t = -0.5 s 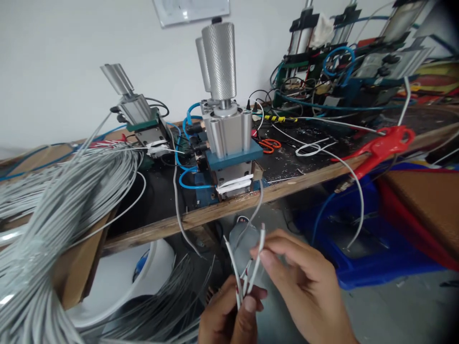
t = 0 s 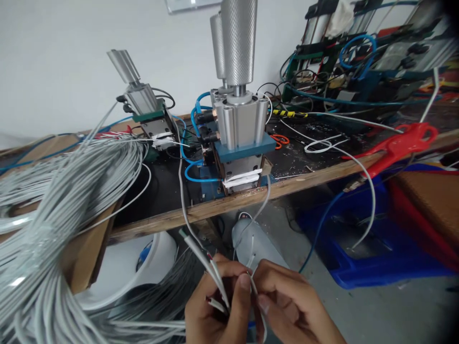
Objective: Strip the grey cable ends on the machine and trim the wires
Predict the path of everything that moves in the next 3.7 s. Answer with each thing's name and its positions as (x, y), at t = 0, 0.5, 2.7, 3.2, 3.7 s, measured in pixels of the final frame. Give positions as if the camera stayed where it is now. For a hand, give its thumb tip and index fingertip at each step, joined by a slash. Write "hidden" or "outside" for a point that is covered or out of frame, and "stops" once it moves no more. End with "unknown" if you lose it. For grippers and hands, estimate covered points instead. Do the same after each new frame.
bunch of grey cables: (219, 285) (217, 295) (231, 276) (232, 265) (232, 264)
right hand: (256, 291)/(260, 325) (248, 290)/(263, 324) (253, 208)/(241, 204) (248, 193)/(237, 190) (247, 193)/(237, 189)

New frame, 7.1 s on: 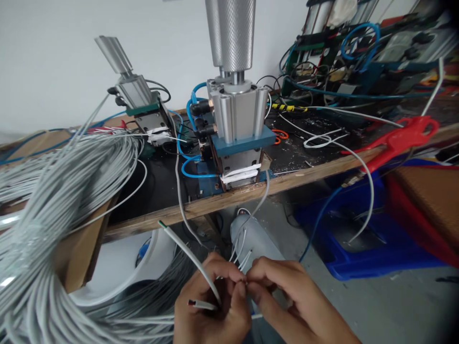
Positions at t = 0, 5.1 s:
right hand: (249, 282)/(249, 304) (262, 256)/(251, 246)

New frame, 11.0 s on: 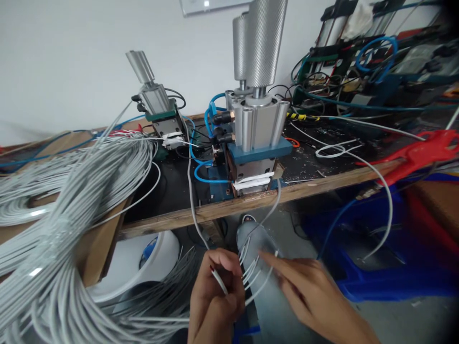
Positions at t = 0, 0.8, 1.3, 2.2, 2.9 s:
right hand: (286, 275)/(257, 258) (252, 310)/(255, 334) (250, 314)/outside (257, 308)/(263, 330) (251, 300)/(250, 324)

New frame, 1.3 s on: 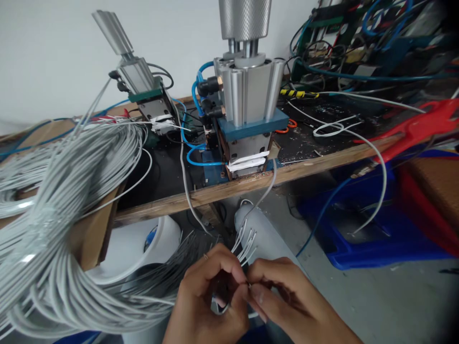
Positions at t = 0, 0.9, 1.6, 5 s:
bunch of grey cables: (242, 256) (241, 251) (241, 254) (235, 234)
left hand: (240, 278)/(244, 290) (231, 279)/(241, 284) (249, 268)/(245, 281) unknown
right hand: (245, 285)/(258, 314) (252, 280)/(258, 298) (247, 273)/(246, 294) (251, 192)/(237, 187)

